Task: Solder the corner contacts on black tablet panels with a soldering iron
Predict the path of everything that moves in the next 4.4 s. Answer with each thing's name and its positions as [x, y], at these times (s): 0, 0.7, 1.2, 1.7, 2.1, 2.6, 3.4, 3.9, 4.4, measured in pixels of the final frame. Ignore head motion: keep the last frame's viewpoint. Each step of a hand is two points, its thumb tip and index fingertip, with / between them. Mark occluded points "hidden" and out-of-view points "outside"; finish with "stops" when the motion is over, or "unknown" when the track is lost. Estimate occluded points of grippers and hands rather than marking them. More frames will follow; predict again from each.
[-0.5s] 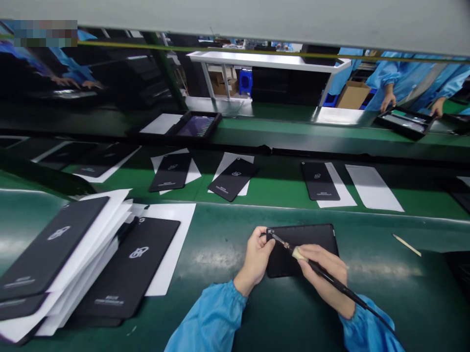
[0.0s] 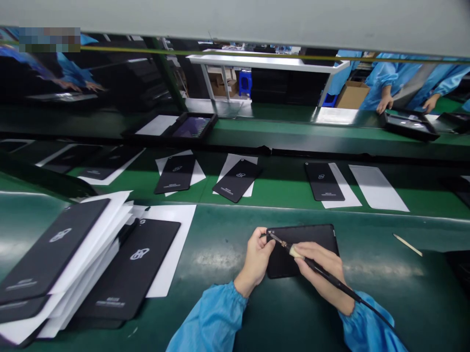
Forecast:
soldering iron: [312, 264] [370, 225] [358, 185] [356, 184] [381, 188] [345, 227] [320, 259] [319, 260] [323, 256]
black tablet panel: [301, 249] [336, 222] [403, 187] stops
black tablet panel: [324, 182] [324, 182] [324, 182] [338, 183] [328, 188] [296, 245] [303, 250] stops
left hand: [280, 240]/[272, 235] [279, 232]/[275, 228] [283, 236]/[278, 232] [281, 239]/[277, 235] [269, 230]/[266, 239] [275, 238]/[273, 232] [281, 242]/[274, 235] stops
right hand: [299, 262]/[293, 256] [362, 218]/[352, 218] [343, 188]/[349, 183] [353, 184]/[352, 179] [370, 187]/[364, 184] [333, 222]/[326, 214] [309, 258]/[305, 255] [308, 258]/[301, 255] [310, 255]/[303, 251]

